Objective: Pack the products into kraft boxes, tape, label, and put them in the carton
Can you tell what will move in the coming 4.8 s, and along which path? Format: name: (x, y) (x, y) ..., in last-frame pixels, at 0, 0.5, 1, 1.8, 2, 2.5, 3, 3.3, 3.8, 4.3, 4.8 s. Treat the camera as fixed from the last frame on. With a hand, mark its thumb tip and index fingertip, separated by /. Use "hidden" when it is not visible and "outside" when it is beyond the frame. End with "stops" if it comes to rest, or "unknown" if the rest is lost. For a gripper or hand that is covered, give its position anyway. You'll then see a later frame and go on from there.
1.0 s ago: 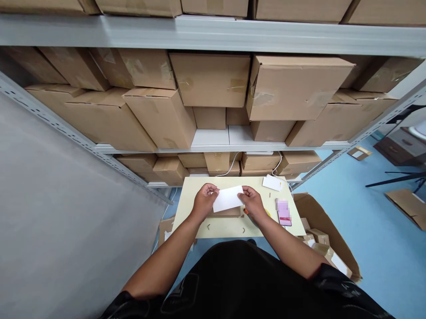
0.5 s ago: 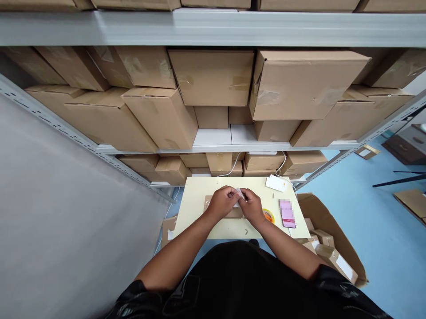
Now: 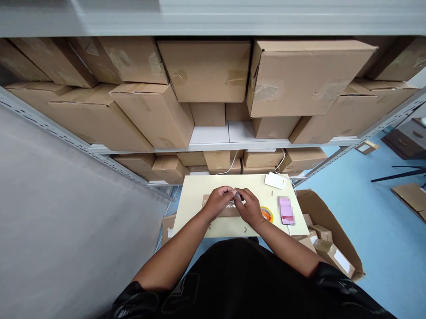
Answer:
white shipping label: (237, 196) (234, 196) (232, 200) (227, 198) (224, 196) (223, 195) (229, 193) (225, 192) (222, 199) (223, 203) (223, 203)
white label backing paper: hidden hidden (226, 198) (141, 220) (144, 223) hidden hidden hidden hidden hidden hidden
left hand: (237, 191)/(236, 196) (234, 191)/(233, 197) (222, 202)/(221, 205) (141, 221)/(138, 224) (132, 225)/(132, 223) (223, 208)/(220, 209) (223, 198)/(223, 203) (215, 199)/(214, 203) (208, 204)/(208, 211) (210, 207)/(211, 210) (211, 207)/(210, 210)
right hand: (236, 197)/(232, 190) (234, 199)/(230, 191) (238, 193)/(237, 197) (229, 191)/(229, 195) (231, 190)/(231, 194) (230, 188)/(229, 191) (236, 188)/(236, 190) (233, 198)/(235, 200) (235, 203)/(237, 208) (237, 206)/(236, 210) (237, 206)/(238, 208)

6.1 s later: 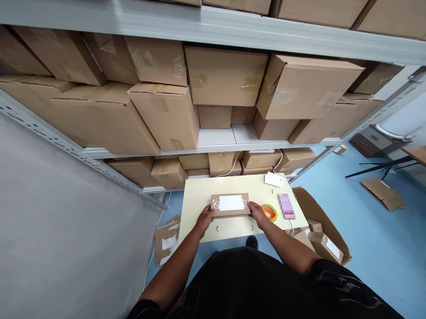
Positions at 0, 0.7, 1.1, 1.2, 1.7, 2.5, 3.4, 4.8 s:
white shipping label: (232, 203) (248, 192) (263, 192) (275, 192) (332, 203) (375, 215) (354, 222) hidden
small taped kraft box: (230, 205) (248, 197) (262, 198) (272, 198) (317, 203) (345, 216) (312, 236) (312, 236)
left hand: (213, 208)/(214, 204) (224, 196)/(226, 192) (243, 197)/(243, 192) (255, 197)/(255, 192) (316, 201)/(312, 196) (355, 196)/(351, 197) (365, 199)/(355, 202) (301, 202)/(297, 204)
right hand: (249, 203)/(247, 203) (272, 196)/(267, 197) (289, 199)/(283, 199) (303, 201)/(295, 201) (369, 219)/(354, 216) (413, 238)/(396, 236) (415, 251)/(404, 249) unknown

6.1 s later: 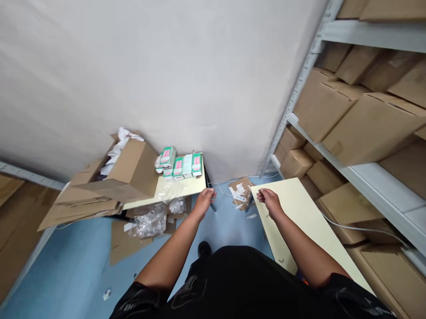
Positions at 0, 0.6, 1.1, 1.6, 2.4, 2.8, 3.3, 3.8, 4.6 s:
green and white product box: (168, 157) (168, 157) (168, 157) (168, 157) (164, 155) (173, 151) (174, 152) (182, 160) (251, 186)
left hand: (214, 189)/(215, 191) (152, 191)/(157, 193) (150, 185)/(152, 187) (161, 169)/(154, 169) (164, 158)/(161, 157) (165, 153)/(165, 153) (166, 153)/(166, 154) (169, 159)/(175, 160) (243, 184)/(246, 182)
right hand: (260, 189)/(258, 192) (196, 181)/(199, 185) (185, 174)/(188, 176) (185, 158)/(186, 160) (178, 160)/(181, 163) (176, 148)/(173, 154) (174, 150)/(176, 152) (181, 158)/(183, 160) (254, 191)/(256, 191)

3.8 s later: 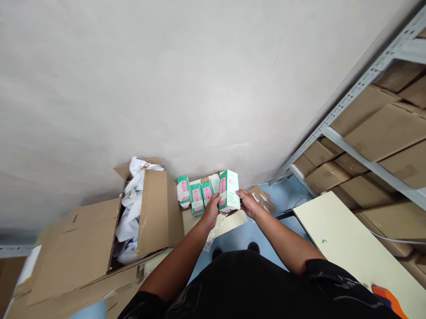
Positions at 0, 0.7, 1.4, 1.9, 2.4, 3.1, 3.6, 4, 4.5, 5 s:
green and white product box: (229, 191) (332, 218) (382, 238) (381, 238) (379, 245) (393, 245) (396, 246) (400, 242) (392, 244) (393, 241)
left hand: (221, 195)/(222, 193) (329, 221)/(325, 215) (380, 240)/(374, 231) (372, 241)/(371, 231) (369, 243)/(373, 237) (390, 245)/(396, 242) (392, 244)/(396, 244) (407, 230)/(401, 228) (388, 242)/(386, 237) (376, 230)/(383, 228)
right hand: (235, 192)/(234, 192) (340, 227)/(337, 224) (388, 248)/(383, 245) (378, 248)/(383, 244) (373, 259)/(379, 254) (387, 250)/(391, 247) (389, 253)/(390, 249) (394, 251)/(392, 254) (385, 246)/(391, 250) (393, 247)/(390, 248)

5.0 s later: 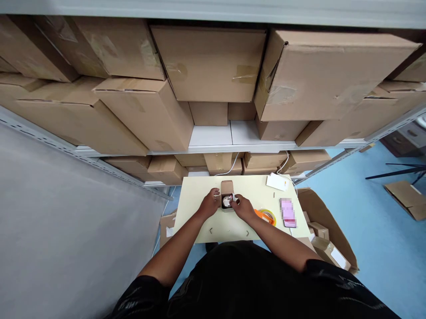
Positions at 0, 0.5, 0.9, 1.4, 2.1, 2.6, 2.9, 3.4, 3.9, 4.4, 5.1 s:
green and white product box: (227, 198) (229, 198) (233, 198) (229, 201) (248, 185) stops
pink bottle: (227, 201) (227, 201) (232, 200) (228, 189) (232, 182) (232, 183) (230, 184) stops
left hand: (217, 201)/(220, 191) (229, 206)/(226, 202) (234, 205)/(227, 198) (225, 193)/(223, 188) (231, 183)/(226, 175) (230, 184)/(227, 178) (229, 185)/(227, 179) (228, 186)/(228, 183) (228, 186)/(229, 183) (227, 187)/(228, 185) (226, 188)/(223, 182)
right hand: (231, 201)/(233, 199) (239, 201)/(235, 202) (239, 201)/(237, 204) (236, 200)/(237, 194) (234, 180)/(231, 172) (236, 180)/(234, 174) (238, 180)/(234, 177) (239, 181)/(236, 181) (239, 181)/(237, 182) (238, 182)/(235, 181) (237, 181)/(233, 183)

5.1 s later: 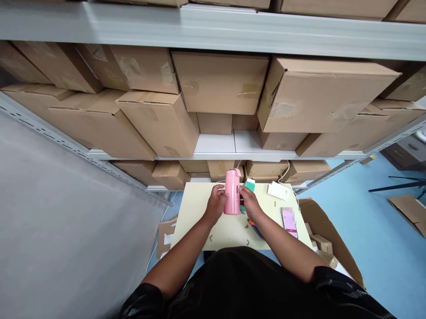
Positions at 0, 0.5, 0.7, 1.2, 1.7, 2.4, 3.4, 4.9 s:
pink bottle: (232, 192) (231, 190) (231, 190) (231, 192) (231, 193) (232, 193) (232, 198) (260, 201)
left hand: (228, 193)/(226, 188) (228, 193)/(228, 188) (229, 193)/(228, 188) (228, 193)/(226, 188) (226, 194)/(225, 188) (230, 189)/(229, 187) (228, 190)/(225, 190) (243, 201)/(237, 193)
right hand: (239, 187)/(235, 189) (239, 187)/(236, 187) (237, 187)/(235, 187) (237, 187)/(234, 189) (236, 189)/(234, 189) (236, 187)/(235, 188) (234, 187)/(236, 188) (260, 199)/(262, 197)

